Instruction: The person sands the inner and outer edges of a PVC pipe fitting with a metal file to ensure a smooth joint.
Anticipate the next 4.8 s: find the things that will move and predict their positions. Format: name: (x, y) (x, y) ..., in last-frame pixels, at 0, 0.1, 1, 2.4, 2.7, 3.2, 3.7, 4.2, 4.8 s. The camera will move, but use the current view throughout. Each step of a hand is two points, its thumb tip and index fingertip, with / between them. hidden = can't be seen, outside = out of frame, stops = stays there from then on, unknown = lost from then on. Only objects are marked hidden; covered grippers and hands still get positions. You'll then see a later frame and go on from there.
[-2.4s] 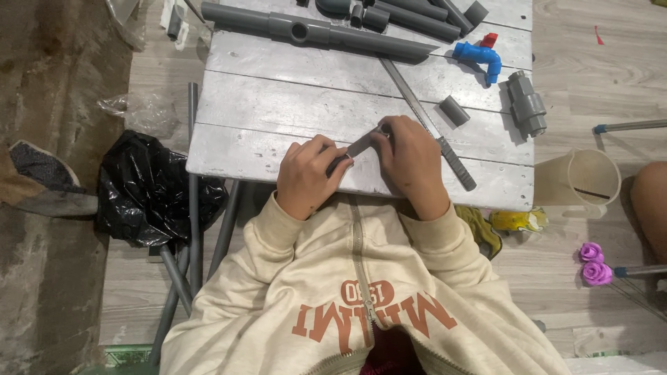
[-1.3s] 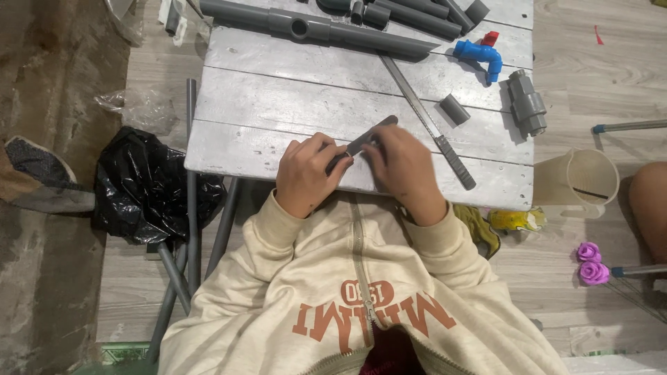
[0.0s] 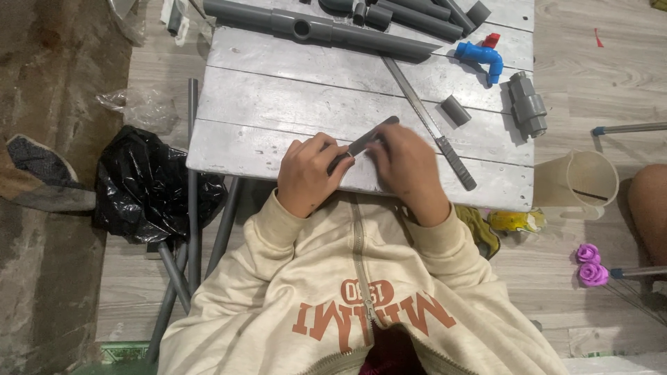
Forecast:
right hand: (372, 140)/(379, 131) (359, 150)/(365, 137) (369, 141)/(377, 128) (358, 149)/(363, 137) (362, 142)/(368, 131) (371, 133)/(378, 125) (362, 138)/(365, 127) (368, 140)/(376, 129) (375, 137)/(379, 128)

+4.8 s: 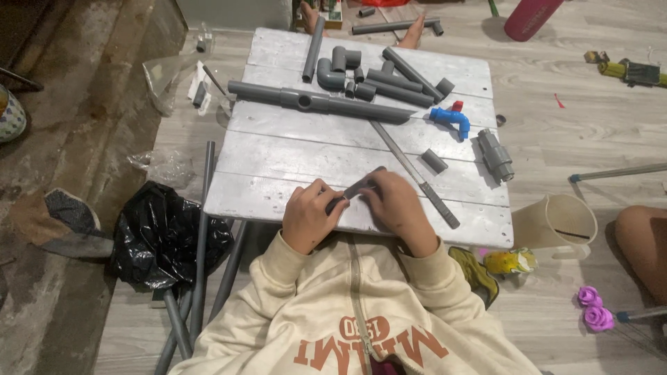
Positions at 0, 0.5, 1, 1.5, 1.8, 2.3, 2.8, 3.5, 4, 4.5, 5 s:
short gray PVC pipe fitting: (371, 183) (375, 176) (363, 186) (378, 182) (379, 182) (369, 178) (358, 194) (362, 187) (384, 179) (386, 193) (385, 194)
right hand: (367, 187)/(370, 179) (366, 180)/(371, 171) (354, 197)/(359, 187) (371, 186)/(377, 178) (371, 187)/(377, 178) (359, 188)/(362, 179) (357, 199)/(364, 189) (355, 195)/(359, 189) (375, 183)/(377, 172) (398, 194)/(391, 181) (391, 201)/(391, 189)

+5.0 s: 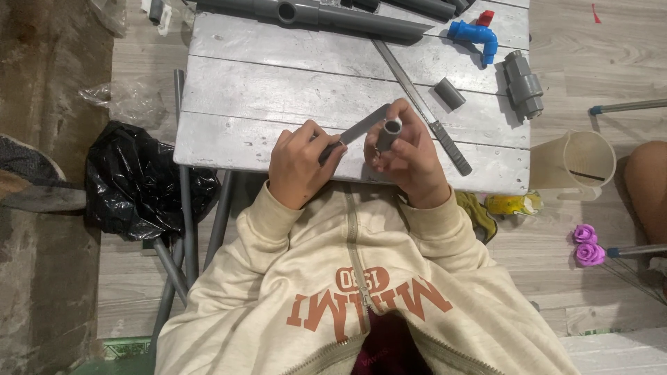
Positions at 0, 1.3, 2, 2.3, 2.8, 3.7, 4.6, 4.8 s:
short gray PVC pipe fitting: (389, 133) (374, 123) (364, 129) (372, 122) (363, 122) (352, 133) (355, 132) (372, 121)
right hand: (396, 144)/(396, 127) (368, 127)/(367, 107) (364, 132)/(366, 116) (367, 124)/(372, 108) (353, 130)/(356, 114) (354, 139)/(355, 120) (358, 135)/(360, 117) (367, 123)/(368, 104)

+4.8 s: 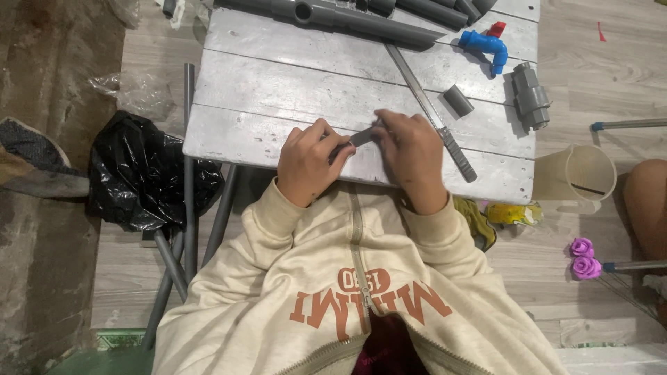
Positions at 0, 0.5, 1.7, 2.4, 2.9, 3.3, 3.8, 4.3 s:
short gray PVC pipe fitting: (380, 125) (374, 123) (360, 136) (403, 128) (409, 126) (409, 122) (403, 120) (395, 128)
left hand: (352, 149)/(344, 142) (352, 150)/(344, 143) (352, 151)/(345, 143) (441, 320)/(463, 310) (361, 223)/(371, 209) (348, 230)/(358, 214) (453, 294)/(471, 258) (400, 144)/(404, 103)
right hand: (375, 127)/(377, 109) (365, 132)/(366, 114) (362, 142)/(364, 124) (411, 120)/(399, 118) (432, 116)/(405, 114) (429, 115)/(405, 112) (417, 120)/(409, 112) (418, 126)/(392, 107)

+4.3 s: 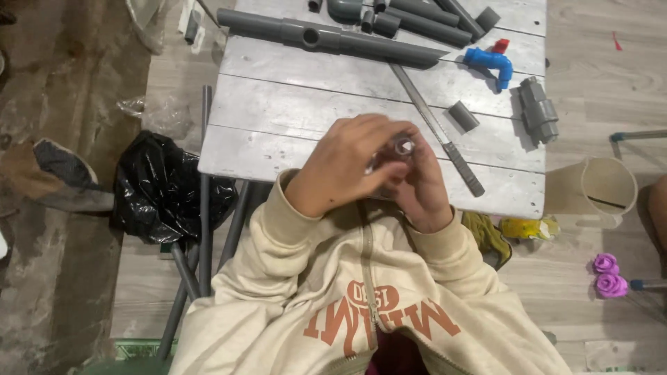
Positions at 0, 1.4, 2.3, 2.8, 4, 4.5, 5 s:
flat dark gray file: hidden (391, 117) (377, 127) (368, 127) (364, 119) stops
short gray PVC pipe fitting: (401, 149) (373, 141) (358, 132) (348, 133) (365, 148) (366, 149) (346, 128)
left hand: (405, 166)/(408, 127) (386, 141)/(383, 138) (375, 134)/(372, 139) (365, 132)/(371, 138) (380, 150)/(377, 152) (381, 153)/(376, 153) (354, 129)/(366, 122)
right hand: (425, 147)/(400, 128) (405, 142)/(408, 119) (391, 151)/(389, 125) (387, 156)/(380, 129) (388, 158)/(379, 128) stops

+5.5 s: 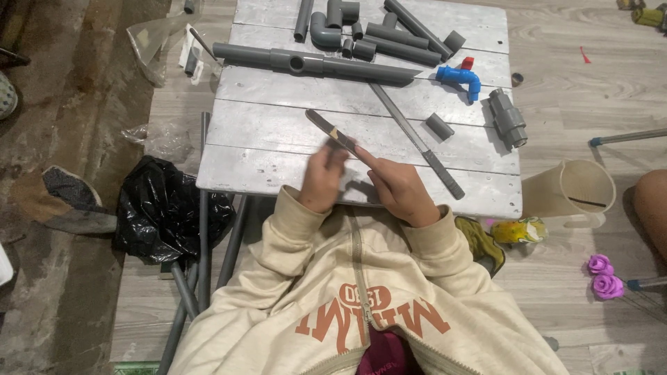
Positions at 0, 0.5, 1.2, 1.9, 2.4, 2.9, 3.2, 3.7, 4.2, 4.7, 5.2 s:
flat dark gray file: (345, 141) (344, 143) (349, 142) (346, 153) (351, 153) (365, 154) stops
short gray PVC pipe fitting: (335, 149) (349, 164) (338, 153) (350, 170) (334, 159) (345, 157) (351, 170) (347, 168) (342, 165) (341, 160) (347, 164)
left hand: (344, 148)/(354, 145) (360, 164)/(365, 158) (343, 157)/(350, 154) (363, 172)/(369, 158) (343, 157)/(352, 146) (357, 161)/(363, 144) (363, 170)/(367, 161) (361, 168)/(365, 153) (359, 166)/(364, 152) (356, 162)/(360, 146) (360, 165)/(360, 161)
right hand: (372, 172)/(357, 145) (373, 174)/(358, 148) (380, 173)/(364, 147) (377, 178)/(358, 157) (381, 176)/(362, 152) (385, 165)/(378, 151) (382, 170)/(361, 149) (385, 178)/(358, 152) (381, 175)/(356, 150) stops

